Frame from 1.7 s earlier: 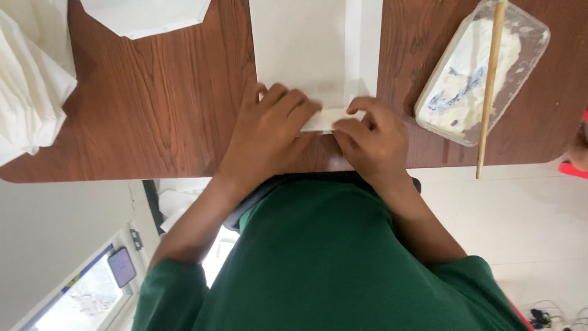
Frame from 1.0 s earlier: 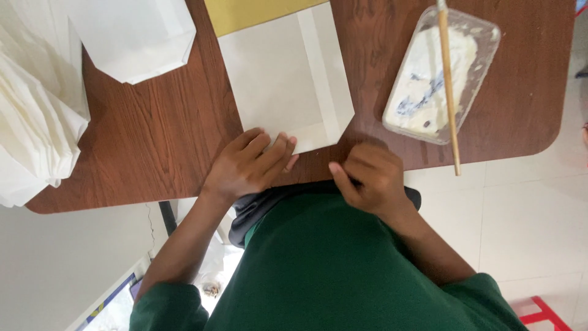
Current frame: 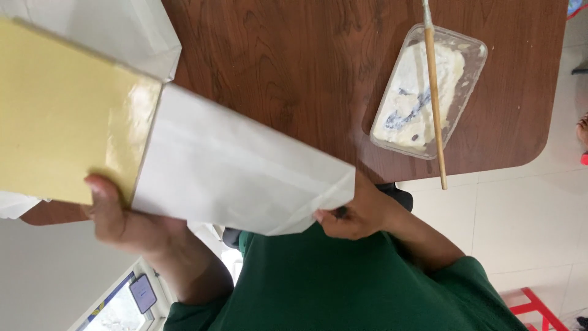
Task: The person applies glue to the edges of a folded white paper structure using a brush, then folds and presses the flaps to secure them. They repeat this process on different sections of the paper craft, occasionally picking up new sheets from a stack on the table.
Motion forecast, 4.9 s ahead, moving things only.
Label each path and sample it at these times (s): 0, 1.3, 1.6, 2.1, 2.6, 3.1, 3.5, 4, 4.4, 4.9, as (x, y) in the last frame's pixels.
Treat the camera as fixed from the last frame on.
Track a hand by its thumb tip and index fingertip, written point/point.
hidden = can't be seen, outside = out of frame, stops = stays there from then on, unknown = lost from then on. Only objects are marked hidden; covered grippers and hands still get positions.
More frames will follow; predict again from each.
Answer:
white paper envelope: (234, 164) (227, 118) (16, 105) outside outside outside hidden hidden hidden hidden
white paper envelope: (110, 26) (110, 26) (110, 26) (110, 26) (110, 26) outside outside outside hidden hidden
yellow cardboard template: (115, 129) (268, 102) (268, 102) (268, 102) (268, 102) (268, 102) (268, 102) (268, 102) (277, 100) (265, 98)
left hand: (83, 177)/(91, 156) (234, 215)/(247, 206) (96, 195)/(131, 190) outside/(18, 150) (105, 50)/(24, 31) (33, 94)/outside outside (48, 196)/(3, 212) (103, 31)/(96, 3) outside
right hand: (315, 214)/(314, 208) (278, 208)/(277, 191) (271, 147)/(269, 145) (286, 135)/(285, 136) (286, 140)/(285, 142) (297, 131)/(296, 130) (314, 116)/(316, 117) (301, 160)/(286, 141) (333, 190)/(305, 161) (326, 201)/(319, 174)

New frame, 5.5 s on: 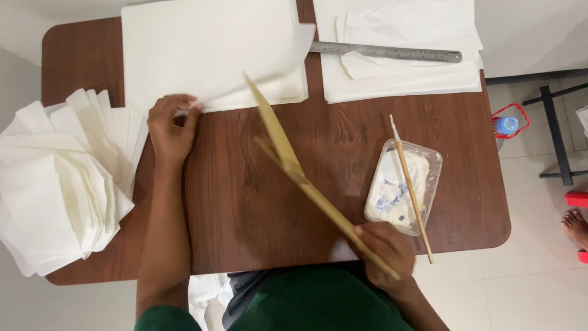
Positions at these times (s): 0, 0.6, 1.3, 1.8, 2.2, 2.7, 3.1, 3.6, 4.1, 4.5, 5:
yellow cardboard template: (301, 182) (461, 157) (346, 173) (285, 141) (282, 140) (279, 143) (283, 143) (286, 146) (281, 148) stops
white paper sheet: (216, 51) (262, 189) (269, 219) (249, 209) (237, 204) (243, 208) (243, 206) (238, 208) stops
left hand: (202, 105)/(195, 111) (272, 249)/(270, 246) (281, 257)/(272, 233) (285, 251)/(269, 221) (239, 237)/(240, 217) (243, 228)/(228, 202) (243, 223)/(226, 196) stops
right hand: (359, 246)/(359, 231) (461, 268)/(486, 260) (392, 280)/(395, 261) (306, 221)/(285, 209) (292, 240)/(290, 214) (300, 235)/(291, 218) (306, 233)/(294, 216) (305, 235)/(294, 220) (307, 233)/(288, 221) stops

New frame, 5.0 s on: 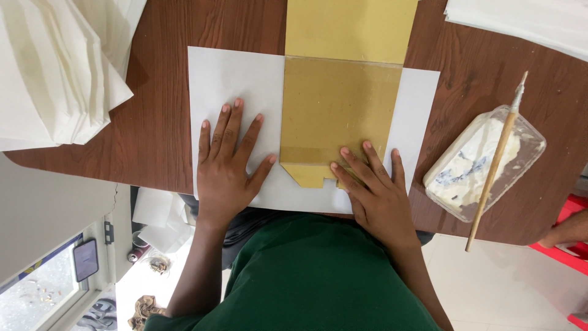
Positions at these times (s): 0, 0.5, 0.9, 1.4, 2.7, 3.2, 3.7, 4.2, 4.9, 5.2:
yellow cardboard template: (344, 63) (344, 62) (346, 67) (360, 43) stops
white paper sheet: (274, 133) (274, 133) (274, 133) (274, 133) (346, 132) (343, 141) (342, 142) (342, 142) (345, 154) (346, 154)
left hand: (276, 153)/(262, 116) (277, 153)/(262, 115) (277, 153)/(263, 113) (179, 184)/(186, 176) (339, 183)/(346, 162) (339, 180)/(356, 116) (340, 176)/(356, 111) (341, 177)/(357, 110) (350, 144)/(358, 93) (350, 141)/(360, 83)
right hand: (348, 185)/(330, 167) (345, 187)/(329, 168) (342, 190)/(329, 170) (343, 191)/(331, 171) (358, 187)/(344, 167) (359, 190)/(357, 164) (359, 197)/(365, 165) (382, 177)/(380, 157) (379, 196)/(412, 171) (373, 199)/(392, 179)

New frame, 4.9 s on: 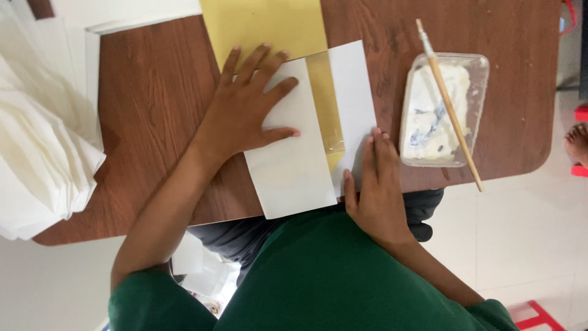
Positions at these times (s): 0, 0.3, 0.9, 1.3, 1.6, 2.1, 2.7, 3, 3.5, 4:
white paper sheet: (299, 143) (297, 142) (289, 129) (285, 124) (282, 115) (274, 109) (274, 119) (278, 124) (264, 135) (264, 135)
left hand: (302, 132)/(291, 85) (300, 129)/(290, 76) (306, 140)/(300, 71) (301, 140)/(300, 80) (306, 140)/(297, 68) (306, 139)/(291, 63) (288, 93)/(291, 73) (287, 91)/(290, 71) (272, 74)/(288, 71) (270, 77)/(288, 67)
right hand: (348, 170)/(366, 136) (341, 175)/(351, 150) (334, 143)/(367, 102) (328, 126)/(340, 133) (308, 128)/(320, 134) (303, 130)/(317, 137) (319, 127)/(309, 99) (319, 192)/(307, 155) (262, 191)/(249, 151) (284, 220)/(252, 211)

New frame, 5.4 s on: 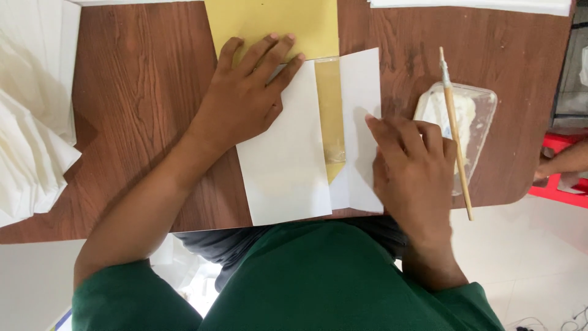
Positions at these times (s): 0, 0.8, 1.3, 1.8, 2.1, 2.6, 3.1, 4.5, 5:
wooden glue brush: (456, 134) (512, 127) (548, 191) (513, 216) (544, 186) (533, 193) (537, 192) (506, 151) (464, 93)
left hand: (274, 89)/(297, 59) (323, 122)/(317, 93) (430, 200)/(430, 137) (420, 184)/(417, 147) (418, 184)/(417, 147) (417, 183)/(417, 148) (415, 183)/(419, 146) (304, 118)/(293, 96) (305, 153)/(299, 76)
right hand: (391, 151)/(369, 120) (512, 130)/(509, 123) (555, 188)/(508, 178) (477, 163)/(462, 153) (511, 166)/(480, 160) (498, 160)/(470, 155) (505, 163)/(471, 163) (506, 144)/(484, 150) (416, 91)/(392, 95)

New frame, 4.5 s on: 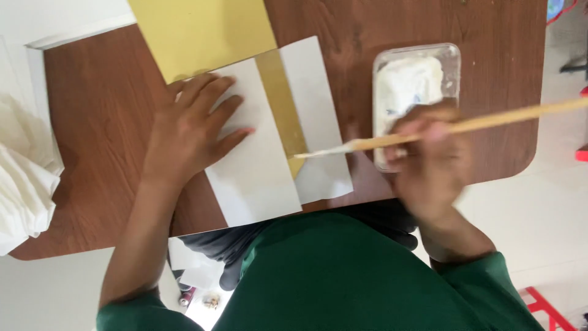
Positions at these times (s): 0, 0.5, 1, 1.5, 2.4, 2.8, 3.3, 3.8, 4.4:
wooden glue brush: (441, 130) (380, 75) (336, 191) (346, 45) (334, 183) (322, 42) (338, 118) (337, 179) (356, 80)
left hand: (252, 123)/(234, 103) (264, 155)/(239, 83) (267, 176)/(236, 77) stops
right hand: (433, 124)/(415, 132) (331, 82)/(320, 88) (276, 161)/(287, 143) (288, 111)/(292, 123) (268, 147)/(282, 135) (274, 94)/(280, 107) (259, 96)/(286, 111) (268, 138)/(283, 135) (273, 83)/(280, 89)

